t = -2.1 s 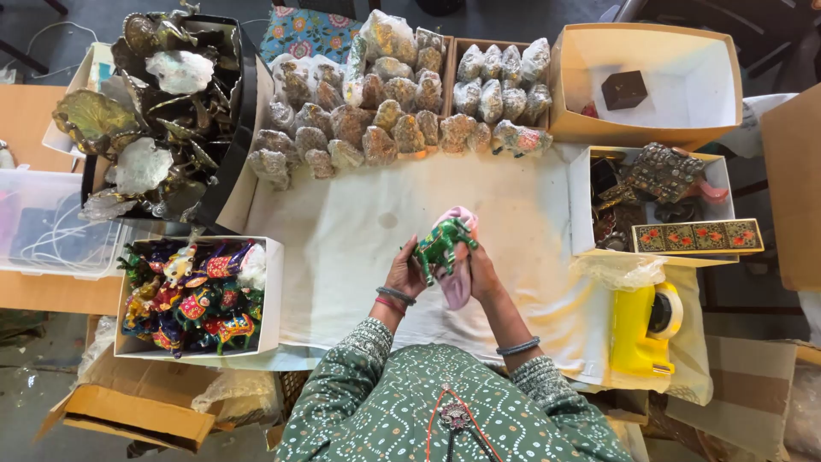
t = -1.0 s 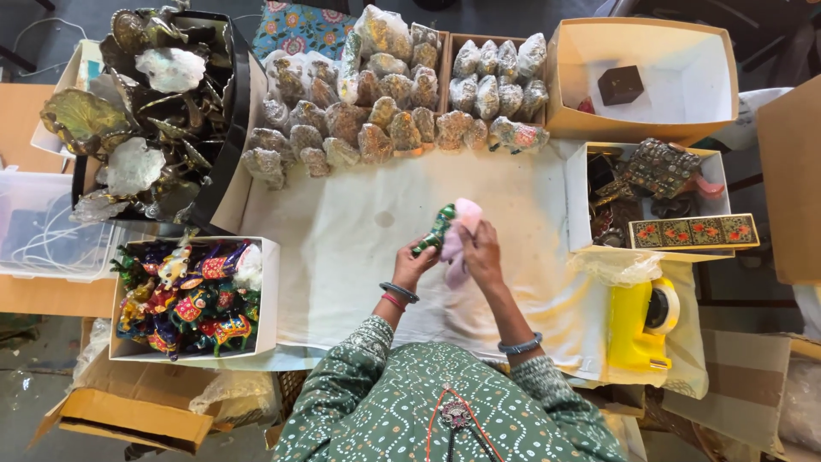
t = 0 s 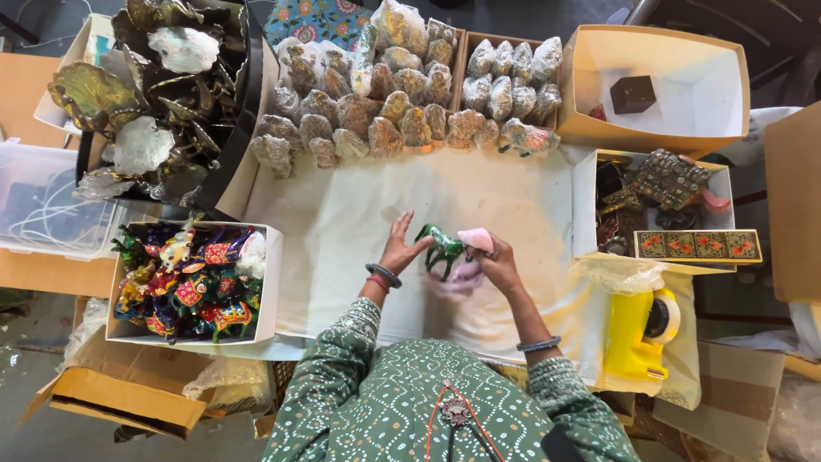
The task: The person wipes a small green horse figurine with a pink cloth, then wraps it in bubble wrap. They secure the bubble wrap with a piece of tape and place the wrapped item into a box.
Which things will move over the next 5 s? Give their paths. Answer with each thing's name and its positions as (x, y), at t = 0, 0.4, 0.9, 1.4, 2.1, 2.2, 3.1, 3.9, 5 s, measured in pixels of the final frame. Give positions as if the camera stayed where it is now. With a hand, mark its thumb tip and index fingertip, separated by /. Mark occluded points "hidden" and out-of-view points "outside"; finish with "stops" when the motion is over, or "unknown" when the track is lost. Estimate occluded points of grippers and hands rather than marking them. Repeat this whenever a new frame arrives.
green horse figurine: (444, 248) (444, 239) (440, 240) (411, 232) (424, 248) (425, 246) (421, 243) (444, 252) (439, 255)
pink cloth: (467, 259) (491, 257) (457, 247) (458, 255) (448, 254) (448, 252) (434, 257) (465, 250) (476, 240)
left hand: (430, 240)/(411, 210) (443, 251)/(431, 230) (444, 253)/(437, 229) (413, 243)/(397, 234) (425, 258)/(417, 247) (425, 258)/(417, 245) (425, 262)/(415, 244) (431, 257)/(438, 254) (426, 243)/(434, 252)
right hand: (469, 249)/(469, 238) (497, 220)/(494, 219) (454, 226)/(456, 210) (453, 281)/(455, 254) (446, 251)/(446, 239) (448, 258)/(448, 246) (441, 272)/(428, 250) (455, 263)/(453, 245) (485, 259)/(471, 244)

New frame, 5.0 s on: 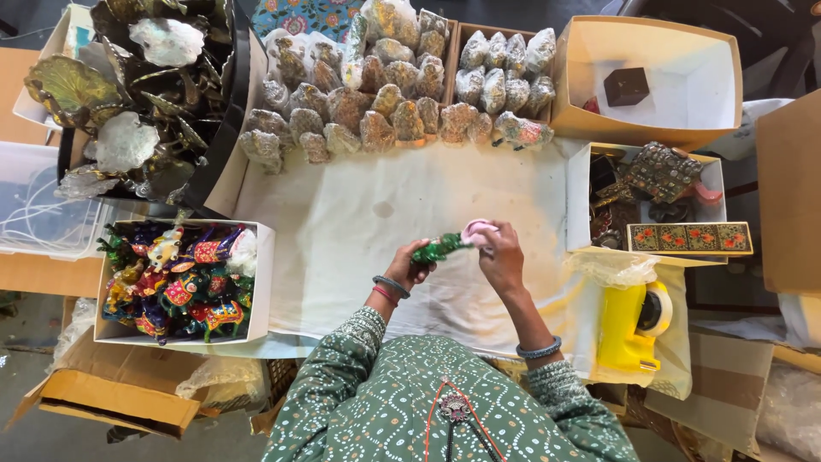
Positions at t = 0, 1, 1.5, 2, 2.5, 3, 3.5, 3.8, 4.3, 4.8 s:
green horse figurine: (439, 249) (434, 236) (440, 220) (442, 219) (434, 229) (428, 228) (425, 230) (443, 243) (422, 234) (429, 241)
pink cloth: (476, 234) (447, 258) (436, 246) (430, 252) (453, 239) (437, 243) (465, 247) (464, 227) (450, 260) (445, 247)
left hand: (425, 237)/(434, 246) (421, 233)/(428, 240) (432, 243)/(427, 224) (437, 248)/(432, 221) (416, 230)/(434, 239) (412, 231)/(428, 246) (409, 232)/(433, 240) (427, 241)/(437, 258) (414, 232)/(424, 239) (430, 253)/(427, 240)
right hand: (485, 252)/(472, 238) (446, 267)/(447, 249) (439, 261)/(437, 236) (439, 268)/(432, 241) (452, 247)/(460, 222) (434, 260)/(429, 231) (458, 253)/(458, 235) (451, 232)/(461, 212) (448, 274)/(445, 251) (449, 255)/(439, 251)

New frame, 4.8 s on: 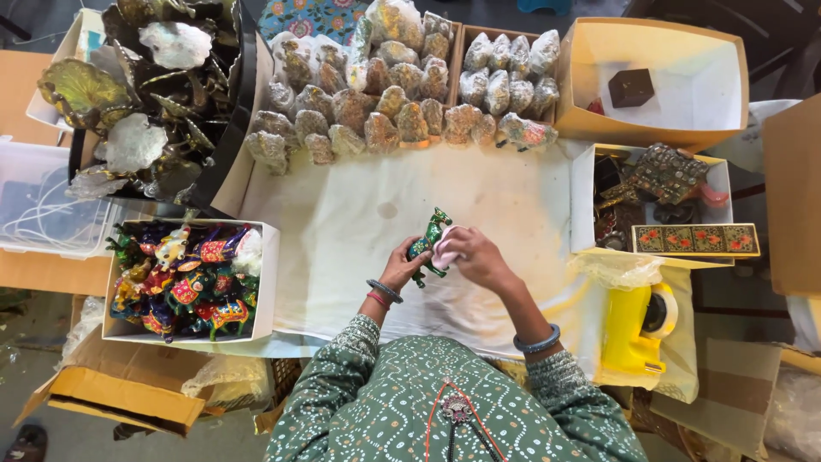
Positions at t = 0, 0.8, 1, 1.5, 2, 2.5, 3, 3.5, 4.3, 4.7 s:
green horse figurine: (430, 241) (450, 265) (448, 251) (450, 253) (440, 228) (445, 237) (427, 224) (429, 222) (430, 224) (427, 235)
pink cloth: (445, 248) (462, 228) (482, 228) (470, 220) (470, 270) (478, 252) (459, 233) (480, 248) (484, 247) (431, 227)
left hand: (431, 253)/(428, 240) (441, 260)/(463, 259) (428, 245)/(442, 235) (447, 232)/(453, 226) (416, 223)/(425, 214) (425, 227)/(434, 229) (424, 228)/(423, 221) (412, 223)/(416, 218) (430, 235)/(423, 214) (431, 241)/(426, 226)
right hand: (449, 256)/(439, 251) (463, 231)/(466, 212) (473, 214)/(480, 208) (460, 215)/(469, 202) (464, 278)/(458, 261) (462, 249)/(467, 224) (459, 240)/(470, 215) (484, 242)/(489, 222) (487, 227)/(485, 222) (435, 226)/(433, 216)

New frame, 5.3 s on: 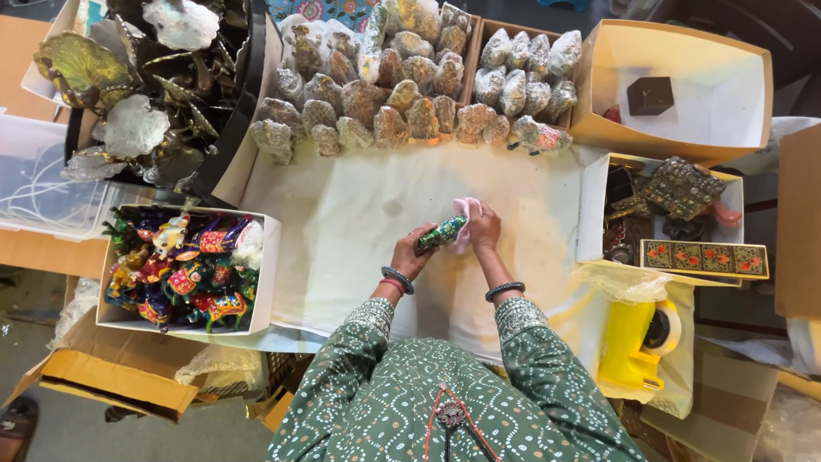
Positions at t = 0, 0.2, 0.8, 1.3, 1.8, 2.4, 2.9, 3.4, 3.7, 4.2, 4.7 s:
green horse figurine: (441, 234) (441, 233) (435, 229) (436, 236) (438, 242) (431, 248) (441, 230) (436, 231) (428, 236) (439, 245) (408, 236)
pink cloth: (466, 218) (468, 220) (447, 257) (417, 247) (457, 227) (443, 249) (439, 265) (451, 254) (450, 259) (461, 228) (444, 275)
left hand: (439, 248)/(436, 224) (437, 248)/(435, 223) (433, 244)/(430, 220) (430, 254)/(420, 239) (438, 249)/(420, 229) (422, 233)/(427, 258) (417, 228)/(431, 243) (448, 236)/(436, 224) (426, 214)/(437, 214) (442, 236)/(425, 214) (406, 213)/(410, 223)
right hand: (472, 200)/(469, 198) (473, 209)/(474, 213) (446, 249)/(452, 240) (415, 260)/(409, 231) (441, 219)/(457, 208) (429, 250)/(444, 229) (431, 255)/(434, 252) (430, 264)/(442, 248) (437, 260)/(449, 249) (452, 234)/(450, 229) (439, 276)/(444, 262)

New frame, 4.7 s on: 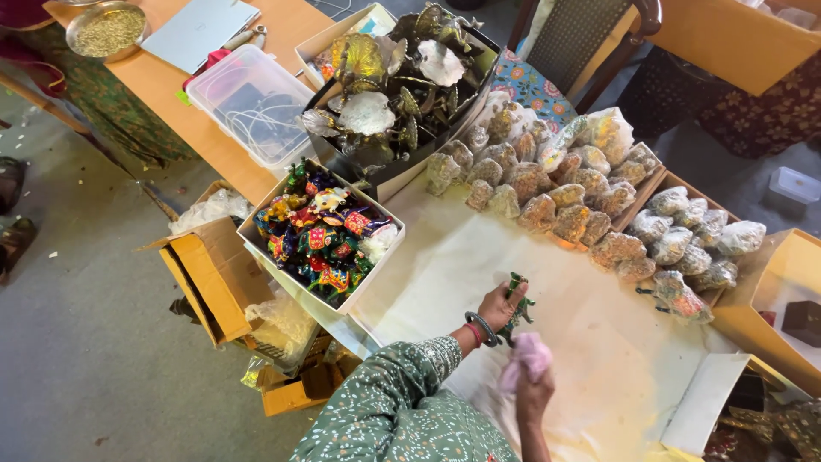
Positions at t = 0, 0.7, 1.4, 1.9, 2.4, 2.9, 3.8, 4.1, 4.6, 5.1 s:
green horse figurine: (514, 305) (522, 303) (521, 342) (526, 339) (529, 352) (536, 326) (538, 330) (536, 326) (541, 327) (540, 321)
pink cloth: (526, 359) (520, 347) (545, 357) (573, 349) (567, 348) (558, 340) (530, 368) (546, 368) (524, 379) (566, 350)
left hand: (526, 285)/(519, 296) (532, 295)/(519, 296) (549, 323)/(537, 331) (547, 307)/(546, 326) (547, 330)/(550, 325) (528, 297)/(531, 323) (545, 321)/(532, 322) (533, 305)/(532, 325) (533, 310)/(544, 320) (547, 322)/(542, 320)
right hand: (522, 357)/(530, 348) (507, 344)/(524, 342) (537, 351)/(536, 349) (573, 343)/(585, 333) (556, 335)/(569, 330) (552, 336)/(557, 330) (536, 351)/(538, 340) (563, 358)/(555, 352) (540, 358)/(544, 343) (579, 347)/(591, 335)

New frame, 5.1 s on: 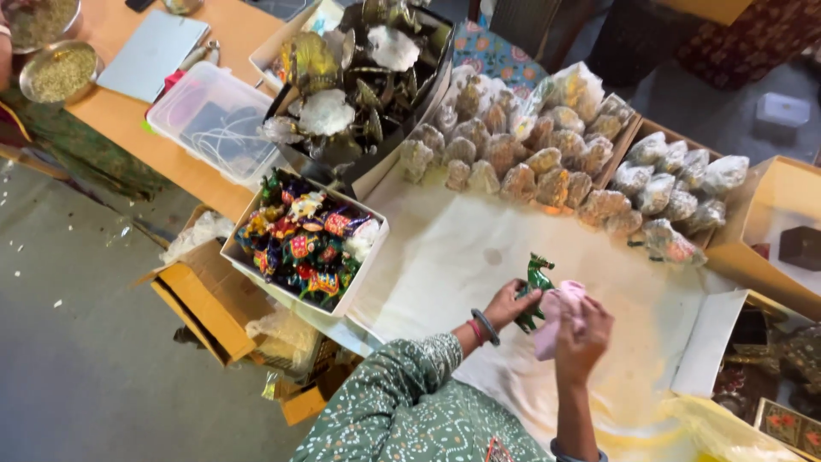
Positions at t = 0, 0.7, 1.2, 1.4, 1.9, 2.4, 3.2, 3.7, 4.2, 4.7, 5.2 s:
green horse figurine: (532, 291) (523, 284) (520, 293) (519, 299) (526, 312) (518, 331) (536, 304) (538, 307) (536, 286) (519, 298) (526, 287)
pink cloth: (557, 317) (545, 341) (512, 337) (528, 350) (570, 318) (556, 328) (519, 333) (552, 317) (569, 320) (540, 289) hidden
left hand: (539, 292)/(535, 290) (508, 266)/(524, 275) (512, 272)/(524, 284) (512, 278)/(522, 290) (533, 306)/(533, 306) (532, 301)/(532, 328) (528, 280)/(532, 294) (555, 312)/(549, 291) (527, 294)/(528, 280) (521, 305)/(525, 283) (518, 298)/(520, 275)
right hand: (569, 312)/(580, 298) (561, 334)/(563, 326) (529, 319)/(528, 302) (529, 330)/(532, 313) (574, 311)/(586, 294) (548, 309)/(556, 298) (536, 321)/(538, 309) (546, 324)/(559, 304) (580, 302)/(581, 309) (540, 266)/(545, 269) (512, 320)/(515, 320)

